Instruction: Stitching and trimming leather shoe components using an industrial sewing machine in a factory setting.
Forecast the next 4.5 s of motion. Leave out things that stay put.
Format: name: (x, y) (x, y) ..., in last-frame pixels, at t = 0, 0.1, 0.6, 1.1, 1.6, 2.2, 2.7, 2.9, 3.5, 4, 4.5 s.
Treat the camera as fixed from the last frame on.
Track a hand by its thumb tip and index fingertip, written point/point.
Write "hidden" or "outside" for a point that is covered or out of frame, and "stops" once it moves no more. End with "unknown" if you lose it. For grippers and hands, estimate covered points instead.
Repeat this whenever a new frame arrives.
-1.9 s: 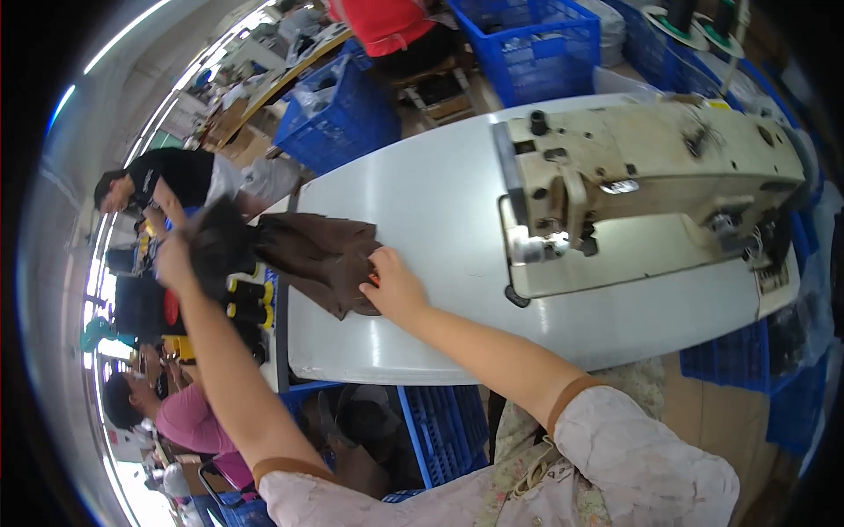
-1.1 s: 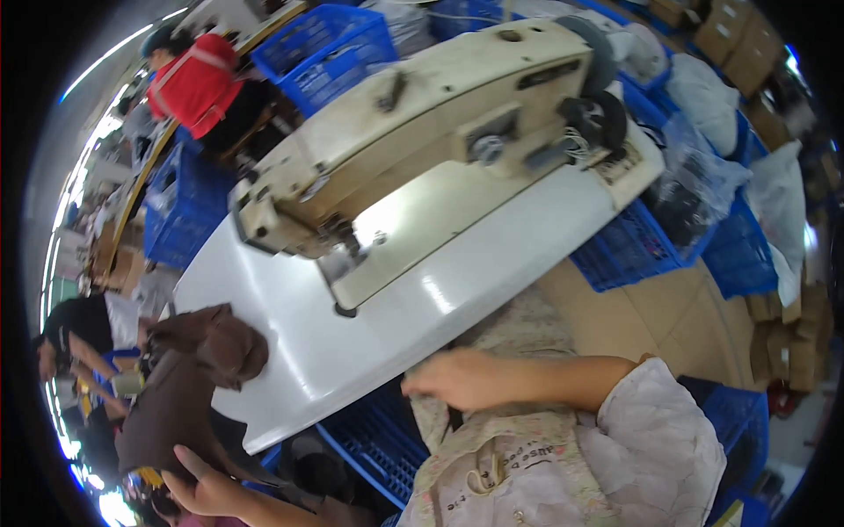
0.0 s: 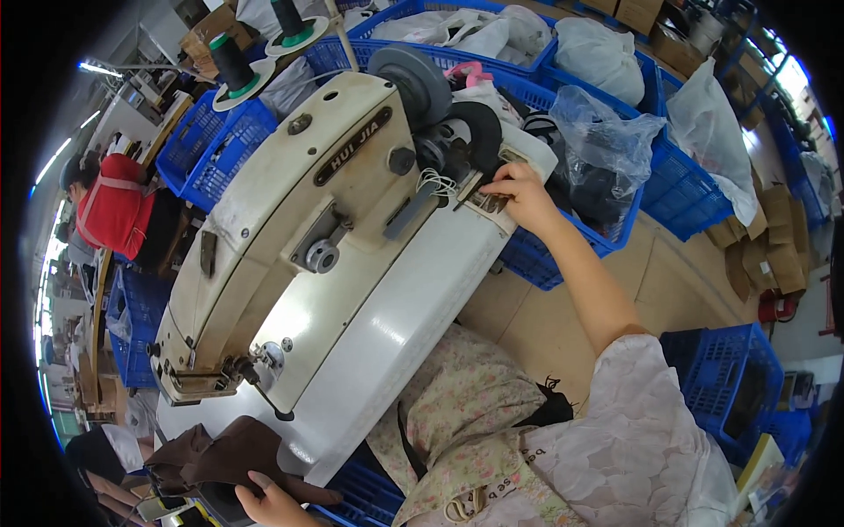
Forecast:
brown leather boot upper: (244, 464) (244, 462) (242, 454) (240, 452) (239, 459) (268, 480) (282, 461) (296, 450) (294, 476) (307, 454) (304, 448)
curved black leather strip: (483, 129) (483, 129) (477, 130) (477, 124) (532, 102) (303, 443) (379, 457) (380, 461) (360, 459) (363, 363) (334, 349)
left hand: (246, 470)/(248, 476) (245, 470)/(245, 474) (247, 464)/(251, 477) (244, 462)/(248, 475) (239, 469)/(236, 473) (281, 481)/(264, 486) (307, 476)/(280, 445) (279, 456)/(259, 420) (314, 473)/(285, 444) (326, 454)/(302, 415) (326, 450)/(305, 410)
right hand: (509, 199)/(484, 190) (507, 203)/(485, 188) (458, 109)/(466, 94) (458, 111)/(461, 98) (518, 84)/(516, 73) (342, 474)/(329, 454) (335, 411)/(348, 408) (338, 415)/(350, 413) (340, 456)/(343, 446) (355, 377)/(353, 370) (328, 360)/(324, 353)

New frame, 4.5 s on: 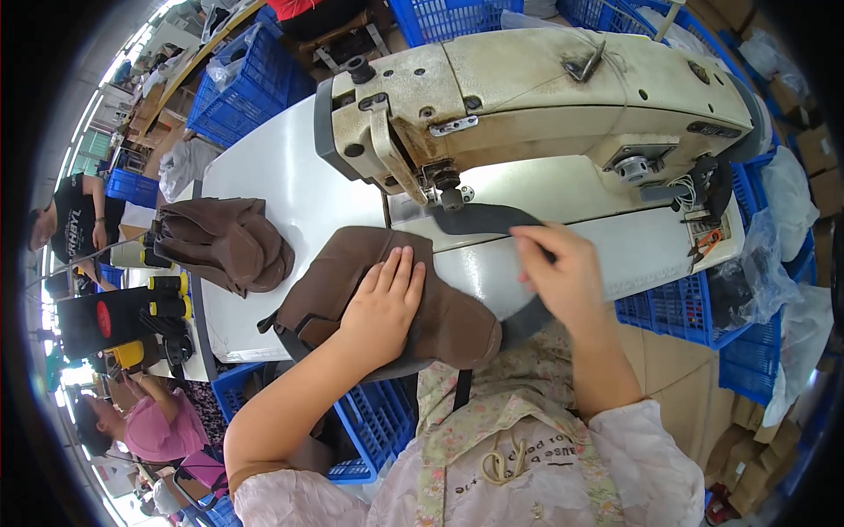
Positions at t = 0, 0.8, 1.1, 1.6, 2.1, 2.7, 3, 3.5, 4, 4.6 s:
brown leather boot upper: (380, 300) (390, 273) (386, 270) (392, 275) (395, 274) (393, 269) (394, 265) (395, 262) (394, 260) (390, 255)
curved black leather strip: (534, 240) (496, 249) (461, 342) (535, 278) (537, 275) (476, 339) (493, 329) (506, 321) (505, 318) (507, 307)
left hand: (399, 317)/(419, 266) (420, 285)/(436, 228) (425, 278)/(441, 228) (424, 294)/(431, 233) unknown
right hand: (520, 245)/(514, 234) (496, 284)/(507, 256) (454, 269)/(458, 233) (453, 279)/(459, 237) (454, 280)/(459, 243) (452, 274)/(457, 243) (460, 256)/(454, 232) (461, 250)/(453, 231) (459, 246)/(454, 233) (459, 235)/(451, 220)

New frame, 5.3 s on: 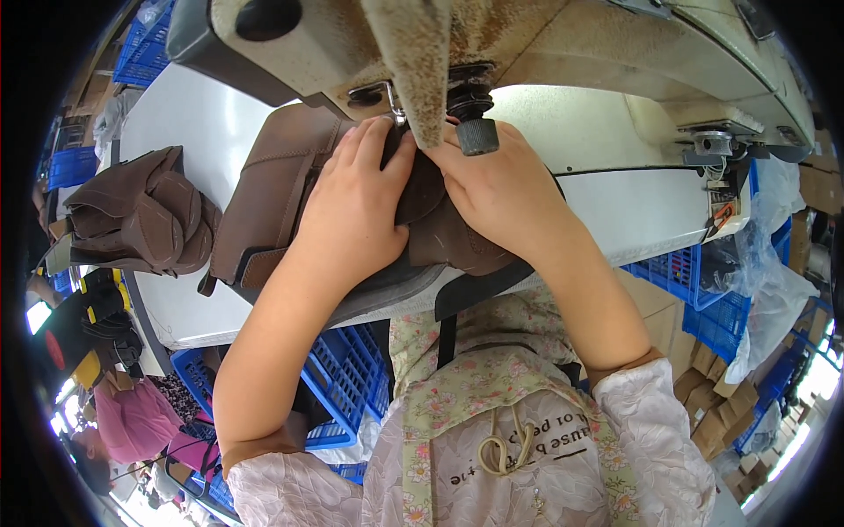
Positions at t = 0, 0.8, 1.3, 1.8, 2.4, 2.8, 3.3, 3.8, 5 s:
brown leather boot upper: (350, 204) (346, 201) (350, 201) (349, 201) (350, 200) (352, 203) (351, 204) (342, 189) (325, 183)
curved black leather strip: (508, 277) (498, 280) (500, 277) (494, 279) (499, 276) (503, 274) (500, 275) (493, 259) (509, 239)
left hand: (386, 216)/(407, 136) (391, 212)/(409, 135) (390, 211)/(409, 135) (391, 214)/(411, 137) (388, 213)/(406, 142) (386, 218)/(405, 148) (390, 210)/(402, 158) (379, 192)/(410, 140) (436, 237)/(436, 159)
right hand: (450, 168)/(429, 144) (453, 175)/(441, 159) (450, 172)/(437, 149) (453, 176)/(437, 153) (448, 175)/(436, 154) (454, 176)/(449, 160) (454, 184)/(451, 156) (450, 171)/(456, 156) (469, 177)/(467, 145)

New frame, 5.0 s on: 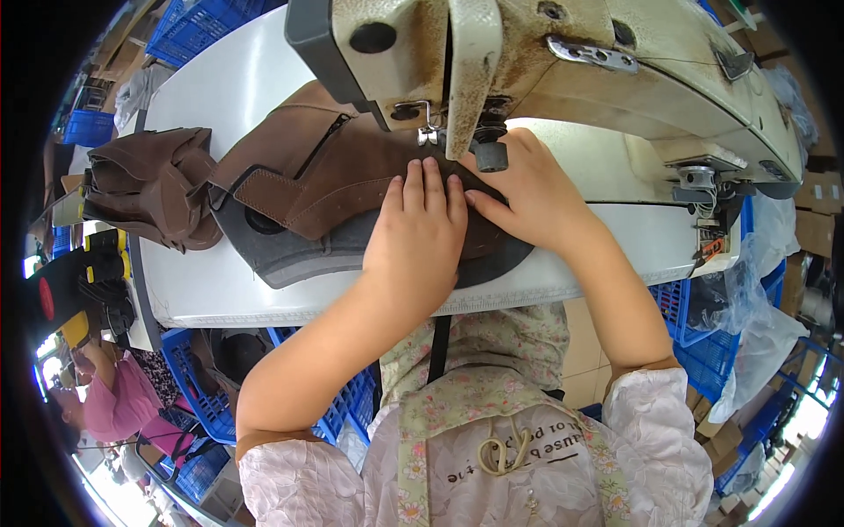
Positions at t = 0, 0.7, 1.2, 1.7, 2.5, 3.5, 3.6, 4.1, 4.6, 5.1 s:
brown leather boot upper: (346, 184) (329, 159) (332, 140) (336, 136) (335, 133) (328, 107) (327, 107) (331, 121) (330, 119) (334, 126)
curved black leather strip: (508, 257) (482, 256) (460, 248) (452, 241) (446, 244) (425, 222) (421, 224) (421, 226) (418, 224) (422, 218)
left hand: (440, 249)/(449, 176) (422, 228)/(438, 175) (404, 211)/(426, 163) (396, 213)/(431, 180) (397, 221)/(424, 191) (381, 196)/(412, 171) (387, 196)/(415, 173) (391, 200)/(421, 171) (381, 211)/(414, 181) (381, 213)/(414, 181)
right hand: (477, 196)/(478, 167) (477, 205)/(471, 175) (473, 211)/(460, 179) (475, 244)/(462, 225) (466, 253)/(459, 237) (441, 241)/(434, 224) stops

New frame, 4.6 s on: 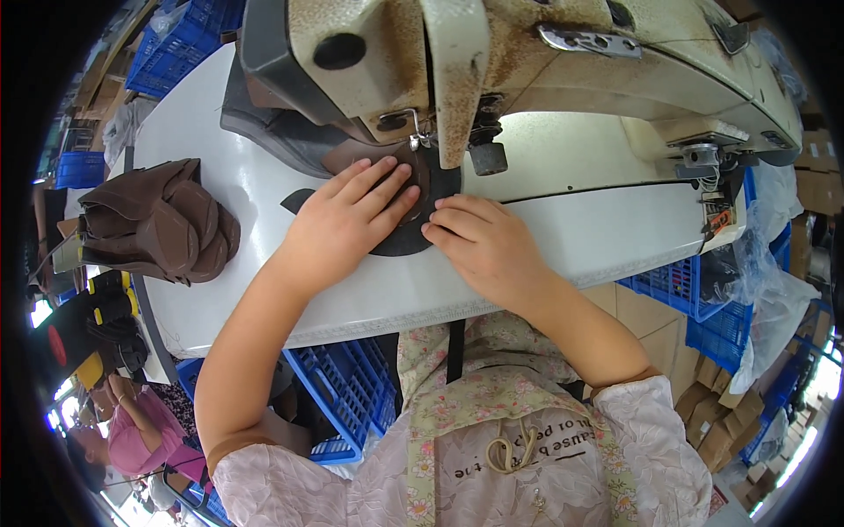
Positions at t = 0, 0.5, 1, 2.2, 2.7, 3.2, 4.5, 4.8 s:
brown leather boot upper: (316, 136) (321, 143) (325, 143) (350, 141) (308, 149) (286, 156) (180, 141) (276, 204)
curved black leather strip: (419, 232) (423, 225) (420, 222) (411, 196) (408, 194) (416, 185) (371, 202) (385, 205)
left hand: (380, 223)/(410, 189) (381, 225)/(411, 189) (375, 218)/(412, 181) (359, 195)/(399, 164) (367, 193)/(387, 171) (385, 185)/(399, 166) (271, 155)/(302, 138) (292, 156)/(302, 145)
right hand: (442, 247)/(435, 231) (441, 251)/(433, 232) (438, 246)/(431, 226) (441, 213)/(429, 195) (451, 203)/(437, 188) (459, 190)/(453, 177) (450, 196)/(432, 181) (447, 191)/(439, 183)

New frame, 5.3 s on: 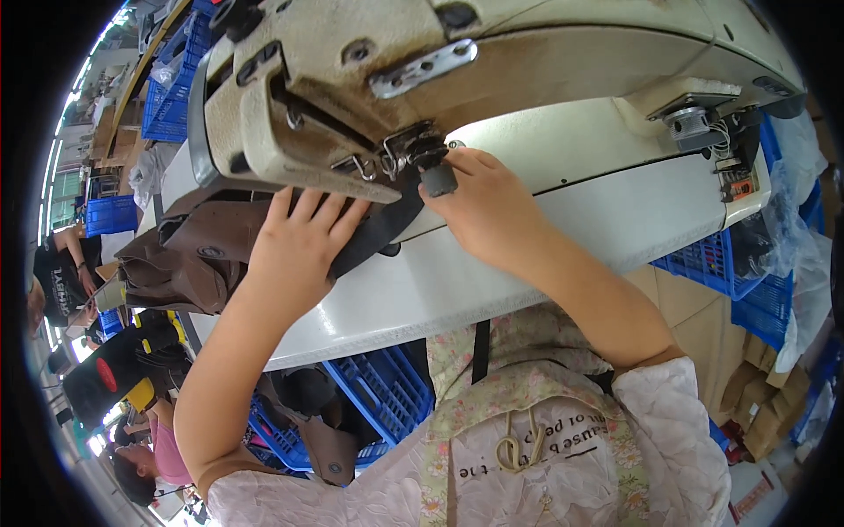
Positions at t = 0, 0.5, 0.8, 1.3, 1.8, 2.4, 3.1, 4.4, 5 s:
brown leather boot upper: (257, 231) (268, 235) (268, 235) (268, 228) (275, 230) (286, 234) (294, 247) (309, 257) (320, 261)
curved black leather strip: (389, 220) (397, 224) (398, 224) (394, 232) (402, 227) (409, 217) (421, 210) (411, 230) (422, 219)
left hand: (326, 257)/(365, 194) (337, 244)/(374, 194) (341, 244)/(376, 195) (342, 263)/(386, 207) (357, 277)/(387, 211) (367, 272)/(393, 204) (397, 262)/(402, 194) (359, 293)/(375, 229) (381, 275)/(388, 223)
right hand: (444, 209)/(437, 198) (433, 208)/(432, 193) (437, 210)/(431, 197) (436, 221)/(415, 200) (436, 226)/(417, 206) (440, 216)/(428, 200) (449, 212)/(440, 197) (443, 228)/(424, 206) (448, 208)/(430, 193)

